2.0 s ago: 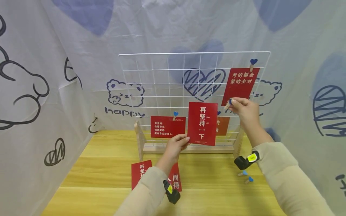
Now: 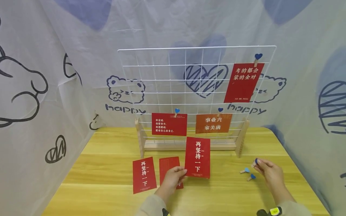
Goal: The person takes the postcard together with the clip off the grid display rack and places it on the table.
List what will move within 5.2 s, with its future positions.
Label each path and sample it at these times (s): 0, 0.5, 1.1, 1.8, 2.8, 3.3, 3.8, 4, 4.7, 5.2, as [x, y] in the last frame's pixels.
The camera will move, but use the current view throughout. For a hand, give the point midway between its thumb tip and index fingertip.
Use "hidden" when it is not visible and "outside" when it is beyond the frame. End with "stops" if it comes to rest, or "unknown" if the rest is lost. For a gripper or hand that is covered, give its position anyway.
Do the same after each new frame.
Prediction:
red postcard with vertical text 再坚持一下: [198, 158] [196, 162] [197, 167] [196, 172] [198, 174] [198, 175] [200, 177] stops
wooden clip with dark blue heart: [255, 163] [257, 171] [258, 179] [258, 184] stops
left hand: [185, 165] [184, 169] [184, 173] [185, 177] [186, 180] [187, 182] [186, 184] [186, 183] [190, 174] [191, 163]
right hand: [251, 157] [253, 164] [255, 173] [253, 178] [252, 178] [253, 179] [254, 179] [254, 179] [256, 175] [252, 160]

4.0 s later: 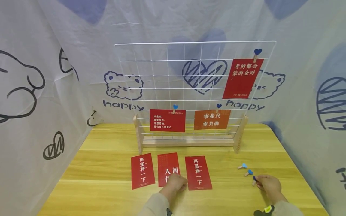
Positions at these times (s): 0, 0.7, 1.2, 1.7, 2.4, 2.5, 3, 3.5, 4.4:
left hand: [185, 179] [188, 170] [189, 159] [192, 145] [195, 122] [196, 120] [202, 110] [207, 105] [215, 98]
right hand: [252, 175] [254, 171] [250, 157] [248, 137] [247, 106] [247, 102] [250, 84] [256, 66] [257, 50]

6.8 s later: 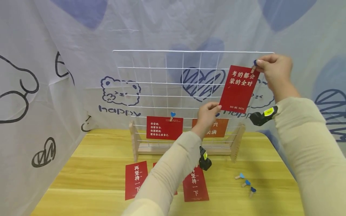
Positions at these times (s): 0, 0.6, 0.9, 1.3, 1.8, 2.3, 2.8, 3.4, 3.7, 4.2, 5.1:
red postcard with text 考的都会 蒙的全对: [240, 89] [239, 91] [240, 98] [238, 106] [232, 117] [228, 128] [225, 137] [223, 147] [223, 153] [221, 161] [220, 170]
wooden clip with dark blue heart: [255, 65] [258, 63] [261, 66] [264, 75] [261, 88] [257, 106] [256, 123] [255, 140] [253, 149] [250, 165] [247, 187]
left hand: [218, 106] [218, 107] [218, 113] [216, 120] [212, 131] [210, 140] [208, 149] [206, 159] [206, 163] [205, 170] [204, 179]
right hand: [250, 62] [254, 60] [258, 65] [259, 72] [257, 85] [253, 102] [251, 119] [252, 137] [251, 145] [247, 160] [244, 180]

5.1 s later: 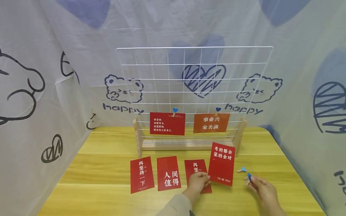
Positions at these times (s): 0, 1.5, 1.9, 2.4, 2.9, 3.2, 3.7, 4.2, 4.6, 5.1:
red postcard with text 考的都会 蒙的全对: [222, 164] [222, 171] [226, 172] [227, 170] [226, 169] [227, 170] [226, 174] [228, 179] stops
wooden clip with dark blue heart: [249, 179] [249, 191] stops
left hand: [207, 172] [211, 180] [212, 180] [212, 182] [215, 183] [216, 183] [213, 179] [209, 178] [202, 174] [191, 169]
right hand: [246, 173] [244, 184] [244, 186] [246, 187] [246, 186] [246, 186] [247, 186] [247, 186] [246, 183] [233, 173]

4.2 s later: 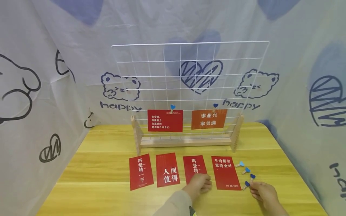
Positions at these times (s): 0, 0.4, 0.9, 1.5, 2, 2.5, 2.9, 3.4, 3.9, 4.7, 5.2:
left hand: [207, 174] [200, 170] [189, 165] [175, 162] [163, 157] [155, 148] [149, 143] [145, 136] [143, 130] [150, 125] [150, 125]
right hand: [244, 180] [244, 178] [231, 168] [215, 162] [201, 152] [193, 138] [187, 126] [179, 115] [176, 108] [172, 105] [172, 105]

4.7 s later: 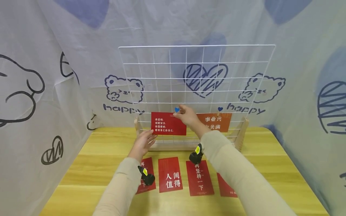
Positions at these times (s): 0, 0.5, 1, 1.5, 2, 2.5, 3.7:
red landscape postcard with small white text: [169, 124] [169, 124] [168, 125] [168, 124] [168, 126] [168, 125] [167, 131]

